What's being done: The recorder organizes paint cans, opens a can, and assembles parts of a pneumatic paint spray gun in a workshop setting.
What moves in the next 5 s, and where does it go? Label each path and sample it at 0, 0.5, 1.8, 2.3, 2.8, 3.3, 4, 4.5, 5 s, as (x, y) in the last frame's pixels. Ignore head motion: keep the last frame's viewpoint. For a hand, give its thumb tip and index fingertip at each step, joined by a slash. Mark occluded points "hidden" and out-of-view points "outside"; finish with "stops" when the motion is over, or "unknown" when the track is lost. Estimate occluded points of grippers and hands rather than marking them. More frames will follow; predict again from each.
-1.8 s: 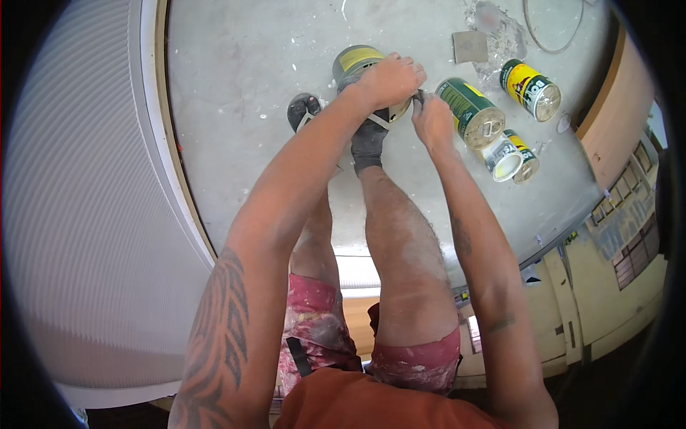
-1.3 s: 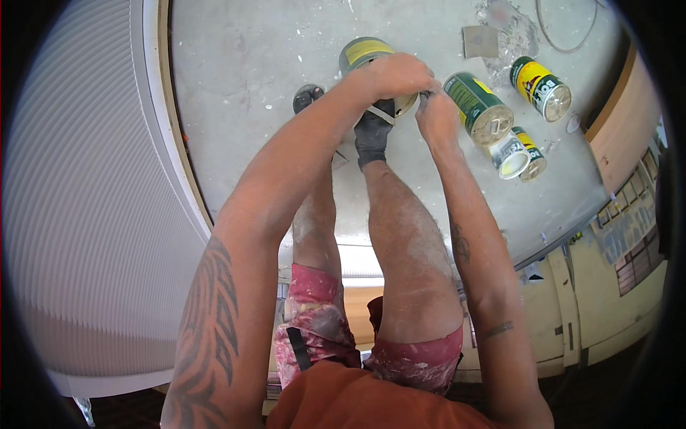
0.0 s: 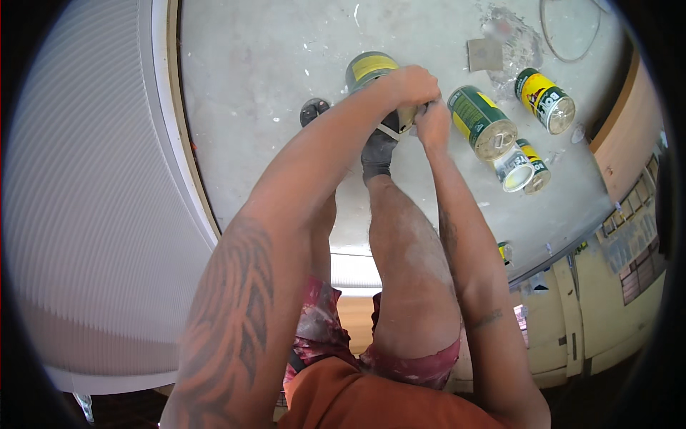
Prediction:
green and yellow paint can with gold lid: (374, 75) (374, 75) (385, 88) (388, 108) (381, 91) stops
flat metal scraper blade: (419, 114) (415, 124) (417, 131) (423, 120) (428, 122) (428, 119) (425, 124) (419, 133) (419, 138)
left hand: (419, 97)/(425, 97) (425, 110)/(426, 110) (411, 88)/(413, 87) (384, 90)/(387, 87) (427, 110)/(433, 109) (428, 111)/(433, 111) (430, 112)/(432, 113) (424, 118)/(429, 120) (428, 123)/(429, 125)
right hand: (420, 105)/(424, 100) (418, 118)/(420, 118) (419, 128)/(424, 132) (425, 125)/(428, 122) (425, 121)/(430, 121) (422, 124)/(426, 114) (427, 117)/(430, 117) (423, 126)/(425, 129) (422, 130)/(425, 132)

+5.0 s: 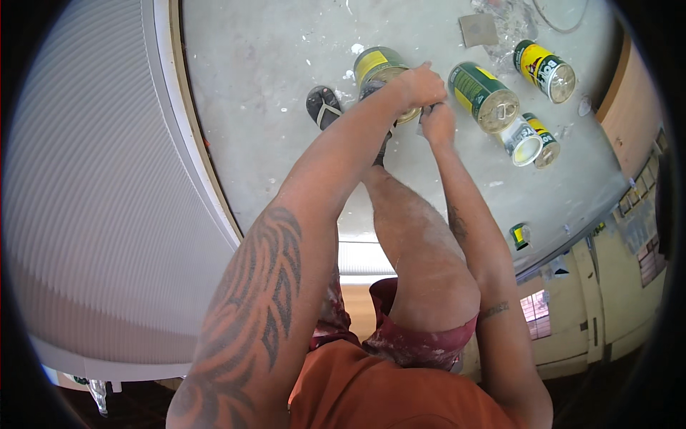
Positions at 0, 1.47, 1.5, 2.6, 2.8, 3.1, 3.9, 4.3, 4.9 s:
green and yellow paint can with gold lid: (382, 73) (382, 73) (382, 73) (382, 73) (395, 90) (392, 93) (386, 80) stops
flat metal scraper blade: (424, 114) (407, 132) (406, 132) (399, 124) (405, 122) (420, 97) (420, 126) (418, 120) (405, 132)
left hand: (430, 97)/(432, 100) (424, 114)/(427, 117) (425, 114)/(428, 117) (419, 100)/(423, 101) (405, 77)/(413, 78) (382, 79)/(386, 75) (427, 113)/(434, 112) (430, 106)/(429, 107) (423, 119)/(425, 119)
right hand: (426, 105)/(430, 107) (416, 121)/(417, 123) (415, 121)/(417, 124) (407, 112)/(411, 116) (409, 110)/(416, 113) (422, 104)/(426, 103) (421, 123)/(424, 124) (420, 118)/(422, 117) (414, 120)/(417, 124)

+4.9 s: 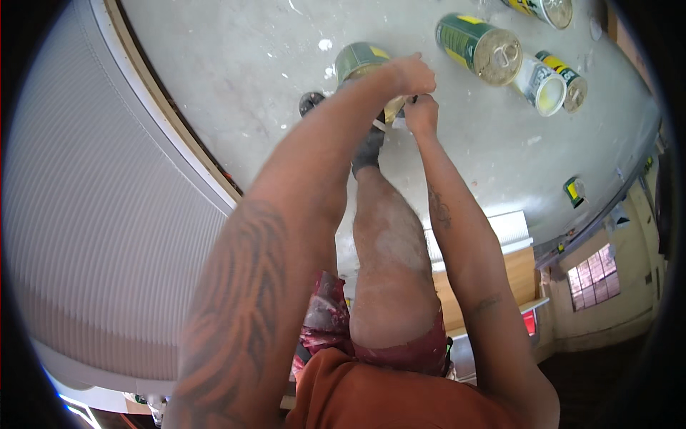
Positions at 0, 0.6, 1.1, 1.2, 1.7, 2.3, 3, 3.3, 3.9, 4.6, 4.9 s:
green and yellow paint can with gold lid: (364, 66) (364, 66) (374, 77) (371, 76) (378, 82) (365, 74) stops
flat metal scraper blade: (403, 115) (393, 129) (403, 117) (402, 112) (410, 117) (405, 116) (402, 123) (401, 116) (401, 126) (399, 131) (403, 135)
left hand: (412, 96)/(415, 95) (411, 109)/(417, 108) (363, 69)/(376, 60) (353, 67)/(362, 57) (355, 76)/(357, 65) (414, 91)/(423, 87) (420, 97)/(426, 98) (418, 91)/(418, 89) (417, 99)/(424, 99) (418, 115)/(428, 111) (426, 117)/(434, 114)
right hand: (407, 100)/(413, 102) (400, 110)/(406, 118) (404, 100)/(411, 101) (403, 93)/(410, 94) (411, 101)/(419, 104) (409, 102)/(411, 103) (409, 104)/(412, 106) (407, 97)/(409, 102) (403, 108)/(406, 112) (400, 113)/(400, 117) (406, 116)/(405, 122)

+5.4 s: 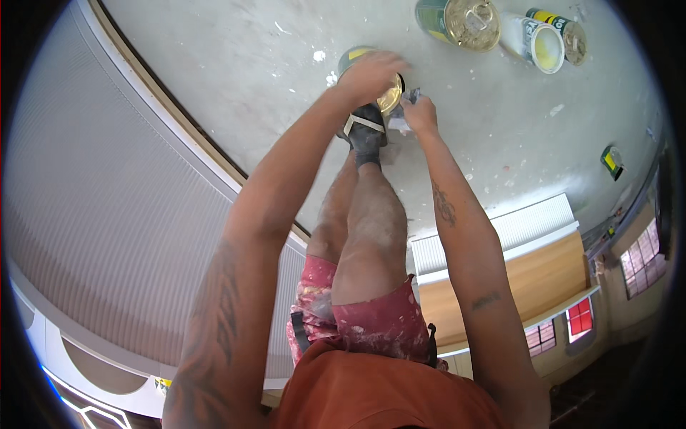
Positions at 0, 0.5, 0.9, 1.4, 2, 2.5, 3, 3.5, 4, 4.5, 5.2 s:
green and yellow paint can with gold lid: (375, 82) (375, 82) (356, 80) (346, 89) (385, 118) (378, 142) (380, 149) (361, 139) (277, 165) (257, 297) (236, 367)
flat metal scraper blade: (403, 114) (474, 79) (477, 16) (470, 16) (470, 16) (470, 16) (470, 16) (470, 16) (456, 11) (440, 115) (134, 370)
left hand: (384, 74)/(397, 62) (335, 110)/(330, 108) (354, 94)/(346, 86) (341, 105)/(335, 101) (379, 134)/(375, 130) (375, 164)/(370, 161) (359, 190)/(352, 187) (362, 195)/(352, 200) (274, 230)/(267, 235) (244, 372)/(242, 373) (226, 419)/(225, 418)
right hand: (399, 93)/(406, 98) (471, 71)/(470, 71) (485, 25)/(484, 24) (421, 94)/(418, 87) (384, 108)/(379, 98) (398, 116)/(397, 114) (384, 112)/(397, 125) (461, 71)/(458, 70) (445, 28)/(473, 3) (453, 107)/(450, 101) (143, 395)/(143, 382)

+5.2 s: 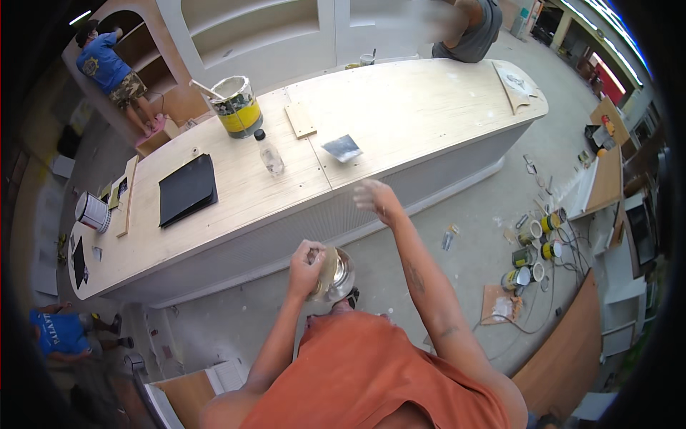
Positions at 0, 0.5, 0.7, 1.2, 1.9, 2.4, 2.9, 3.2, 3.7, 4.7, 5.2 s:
green and yellow paint can with gold lid: (333, 275) (375, 244) (397, 247) (429, 272) (484, 296) (511, 258) (546, 213) (546, 198) (518, 189) (515, 181) (529, 168)
orange-handled spray gun with metal cup: (505, 308) (505, 308) (505, 308) (505, 308) (505, 308) (505, 308) (505, 308) (505, 308) (505, 308) (515, 309) (560, 235)
left hand: (323, 255)/(322, 252) (373, 214)/(373, 208) (366, 188)/(371, 183) (390, 205)/(409, 202) (454, 235)/(452, 232) (509, 241)/(508, 227) (543, 195)/(544, 193) (539, 183)/(538, 180) (520, 175)/(520, 174) (521, 172)/(519, 172) (529, 164)/(525, 161)
right hand: (365, 186)/(360, 186) (394, 255)/(395, 234) (417, 264)/(416, 242) (451, 292)/(451, 272) (489, 316)/(493, 306) (515, 276)/(524, 270) (551, 229)/(554, 224) (557, 201)/(555, 205) (539, 272)/(533, 272) (522, 317)/(520, 319) (562, 232)/(561, 236)

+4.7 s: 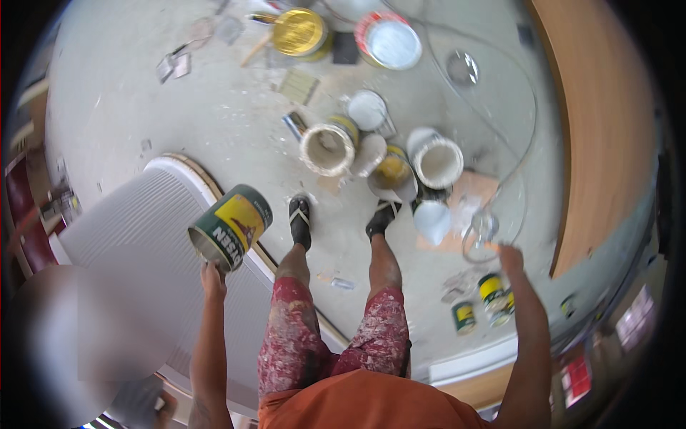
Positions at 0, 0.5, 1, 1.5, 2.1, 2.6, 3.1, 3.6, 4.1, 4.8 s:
green and yellow paint can with gold lid: (232, 227) (179, 137) (145, 133) (114, 129) (116, 131) (77, 131) stops
orange-handled spray gun with metal cup: (485, 236) (376, 168) (98, 53) (56, 62) (68, 104) (69, 104) (70, 110) (75, 113) (77, 103) (69, 99)
spray gun cup lid: hidden hidden (95, 39) (59, 49) (67, 104) (72, 114) (76, 127) (81, 134) (70, 149) (83, 127)
left hand: (217, 259)/(215, 250) (173, 168)/(173, 168) (139, 157)/(144, 159) (109, 140)/(115, 148) (117, 127)/(120, 141) (68, 117)/(71, 125) (70, 121)/(78, 131) (72, 131)/(82, 139) (66, 162)/(77, 146) (78, 137)/(92, 129)
right hand: (503, 252)/(503, 252) (376, 219)/(391, 210) (94, 67)/(103, 59) (53, 71)/(59, 62) (67, 96)/(70, 90) (72, 88)/(75, 85) (68, 89)/(73, 85) (78, 87)/(78, 89) (75, 82)/(76, 89) (67, 86)/(69, 86)

